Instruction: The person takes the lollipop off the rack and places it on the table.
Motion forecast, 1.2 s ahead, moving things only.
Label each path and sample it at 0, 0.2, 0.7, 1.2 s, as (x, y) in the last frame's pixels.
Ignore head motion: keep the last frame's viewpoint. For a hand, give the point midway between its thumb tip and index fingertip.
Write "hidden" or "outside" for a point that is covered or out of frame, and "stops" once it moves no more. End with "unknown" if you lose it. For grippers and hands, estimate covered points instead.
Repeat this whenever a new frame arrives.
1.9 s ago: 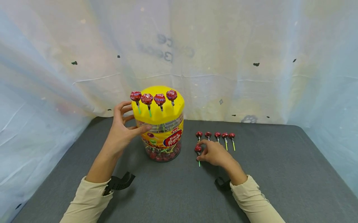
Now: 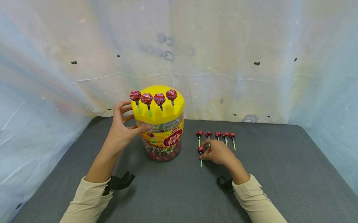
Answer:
right hand: (198, 154) (198, 153) (197, 145) unknown

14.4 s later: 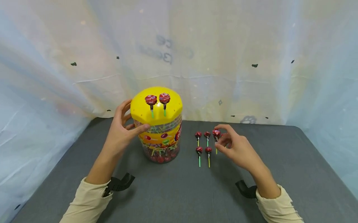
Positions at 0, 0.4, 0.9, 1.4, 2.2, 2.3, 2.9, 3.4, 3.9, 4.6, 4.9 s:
red lollipop with yellow stick: (216, 136) (219, 141) (220, 149) (218, 155) stops
right hand: (214, 138) (216, 144) (218, 150) (216, 157) stops

